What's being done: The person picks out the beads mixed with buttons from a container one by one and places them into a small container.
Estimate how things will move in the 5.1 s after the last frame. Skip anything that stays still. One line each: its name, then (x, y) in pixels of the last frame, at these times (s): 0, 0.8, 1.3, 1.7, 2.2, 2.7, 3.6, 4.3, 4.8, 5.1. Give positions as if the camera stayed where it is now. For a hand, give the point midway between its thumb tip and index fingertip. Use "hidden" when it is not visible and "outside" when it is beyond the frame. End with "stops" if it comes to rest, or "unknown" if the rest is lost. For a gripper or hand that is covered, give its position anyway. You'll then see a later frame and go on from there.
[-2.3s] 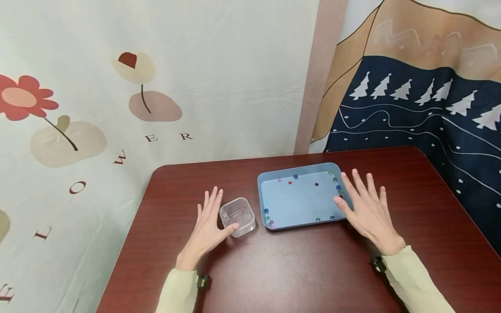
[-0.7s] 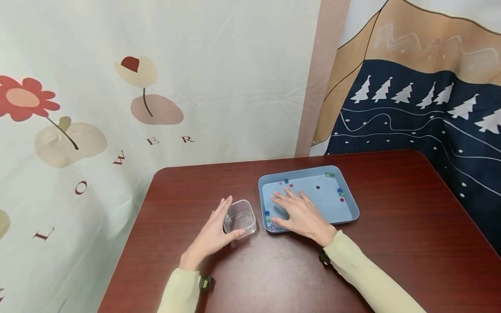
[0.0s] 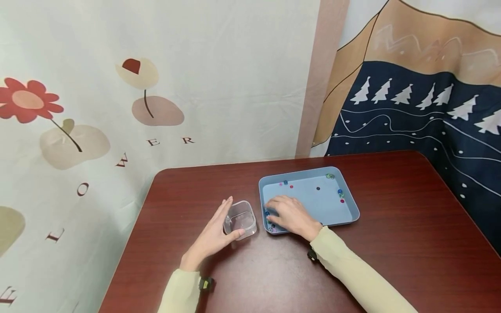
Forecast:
blue glass bead: (267, 213) (268, 213) (267, 209) (263, 204) (250, 211) (243, 215) (255, 224) stops
right hand: (259, 213) (259, 215) (258, 211) (255, 206) (242, 213) (235, 216) (283, 207) (313, 211) (313, 215) (311, 217)

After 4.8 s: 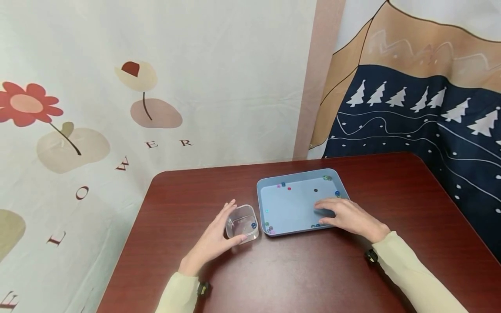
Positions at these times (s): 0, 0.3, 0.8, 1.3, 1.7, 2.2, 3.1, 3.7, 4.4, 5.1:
blue glass bead: (318, 225) (318, 225) (318, 225) (321, 220) (326, 215) (320, 211) (321, 210) (320, 209) (311, 205) (283, 210)
right hand: (311, 217) (309, 219) (308, 219) (311, 216) (316, 218) (311, 215) (312, 212) (313, 214) (304, 210) (274, 214)

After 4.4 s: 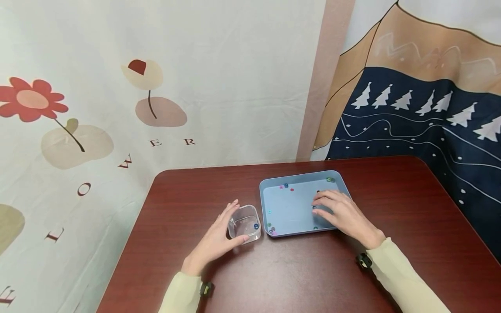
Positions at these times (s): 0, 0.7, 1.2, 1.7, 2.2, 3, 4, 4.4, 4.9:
blue glass bead: (315, 207) (287, 211) (264, 213) (250, 217) (238, 232) stops
right hand: (307, 211) (278, 215) (255, 216) (241, 219) (242, 217) (293, 207) (307, 214) (306, 219) (307, 220)

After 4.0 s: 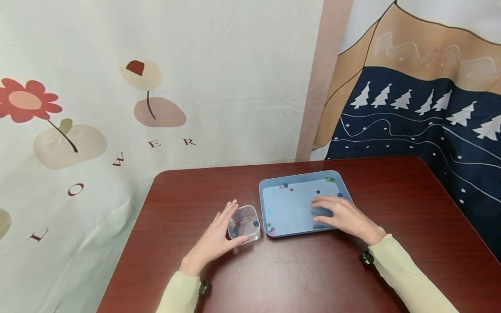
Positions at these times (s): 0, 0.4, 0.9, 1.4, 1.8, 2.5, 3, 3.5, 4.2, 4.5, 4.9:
dark teal glass bead: (315, 228) (315, 228) (315, 228) (314, 219) (320, 218) (320, 217) (318, 215) (314, 209) (289, 208) (271, 211) (250, 216)
right hand: (306, 214) (305, 219) (306, 221) (306, 219) (309, 219) (312, 221) (311, 219) (306, 214) (281, 212) (262, 214) (243, 219)

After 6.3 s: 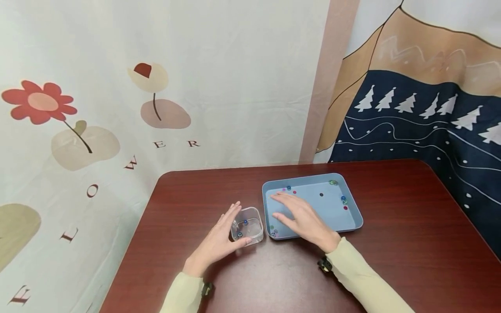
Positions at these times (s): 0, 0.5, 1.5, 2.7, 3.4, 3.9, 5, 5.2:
right hand: (265, 208) (284, 197) (282, 193) (283, 194) (285, 196) stops

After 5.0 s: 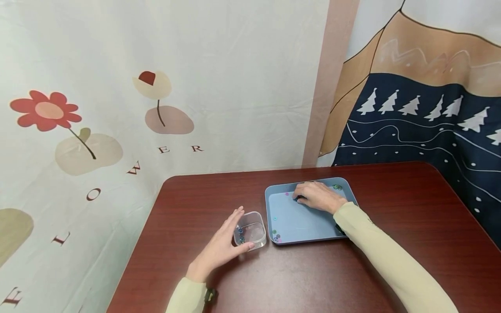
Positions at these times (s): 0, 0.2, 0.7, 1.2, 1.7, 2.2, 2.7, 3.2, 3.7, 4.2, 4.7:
blue glass bead: (297, 199) (297, 199) (296, 194) (292, 202) (282, 210) (269, 216) (258, 222) (254, 223) (261, 232) stops
right hand: (289, 201) (289, 201) (290, 196) (285, 206) (275, 214) (261, 220) (250, 225) (247, 226) (250, 222) (287, 210) (318, 201)

